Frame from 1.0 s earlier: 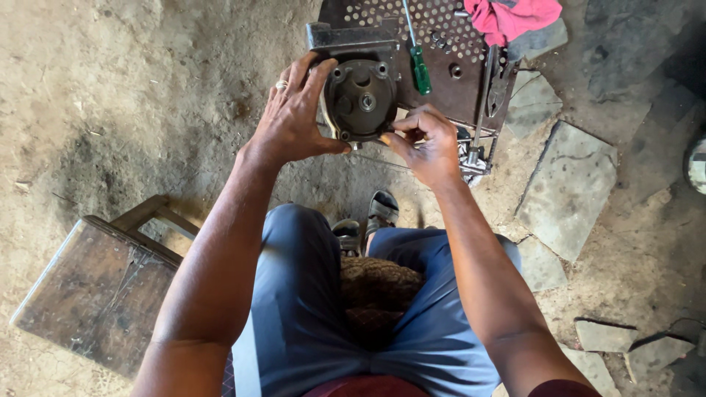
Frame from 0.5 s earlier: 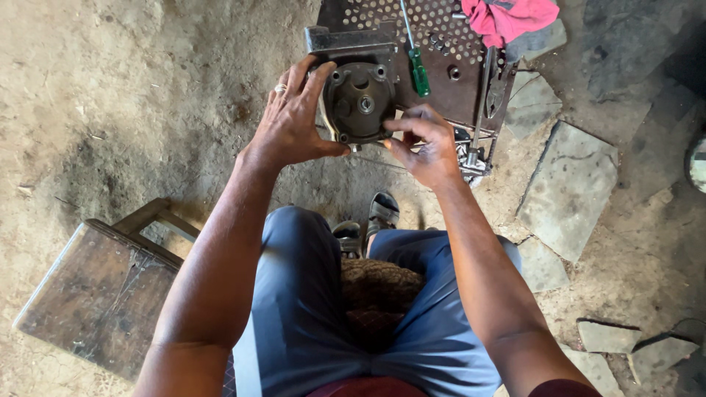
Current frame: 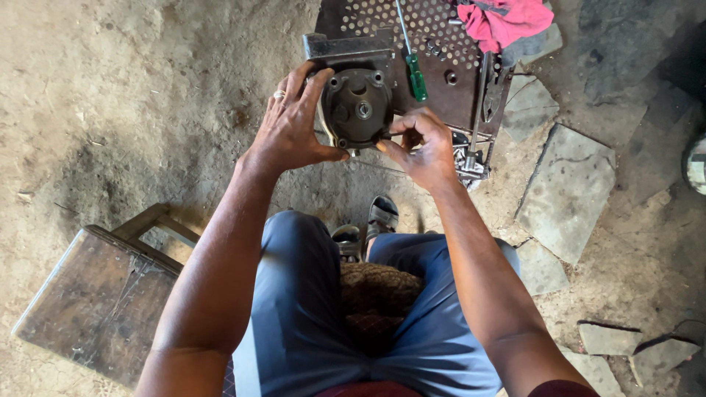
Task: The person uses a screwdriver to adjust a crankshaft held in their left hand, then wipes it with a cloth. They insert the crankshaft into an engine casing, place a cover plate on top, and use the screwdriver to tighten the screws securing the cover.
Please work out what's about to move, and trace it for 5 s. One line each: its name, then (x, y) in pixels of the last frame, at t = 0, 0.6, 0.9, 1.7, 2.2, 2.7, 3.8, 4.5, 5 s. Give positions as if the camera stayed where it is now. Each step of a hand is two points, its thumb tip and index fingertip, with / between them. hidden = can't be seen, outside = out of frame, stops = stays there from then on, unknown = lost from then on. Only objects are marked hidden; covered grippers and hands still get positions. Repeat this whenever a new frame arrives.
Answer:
small dark screw: hidden hidden hidden (454, 59) (340, 82) (330, 94) (337, 97) stops
left hand: (344, 159)/(327, 68) (344, 160)/(329, 69) (344, 164)/(329, 76) (344, 167)/(326, 75) (343, 167)/(323, 74) (326, 108)/(322, 78) (341, 105)/(330, 89) (336, 104)/(335, 85) (337, 104)/(335, 85)
right hand: (380, 146)/(390, 129) (400, 127)/(405, 119) (443, 70)/(456, 54) (452, 58)/(459, 54) (344, 89)/(341, 75) (397, 82)/(394, 72) (438, 91)/(440, 83) stops

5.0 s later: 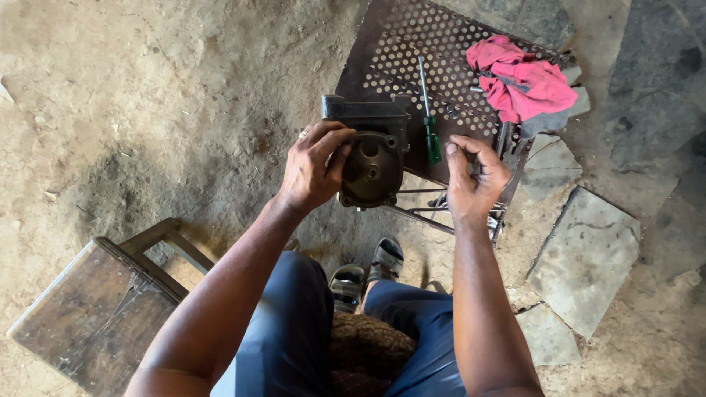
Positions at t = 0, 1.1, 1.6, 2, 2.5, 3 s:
right hand: (454, 146)/(456, 140) (465, 147)/(469, 140) (481, 143)/(483, 135) (479, 143)/(482, 136) (468, 141)/(476, 133) (444, 123)/(457, 108)

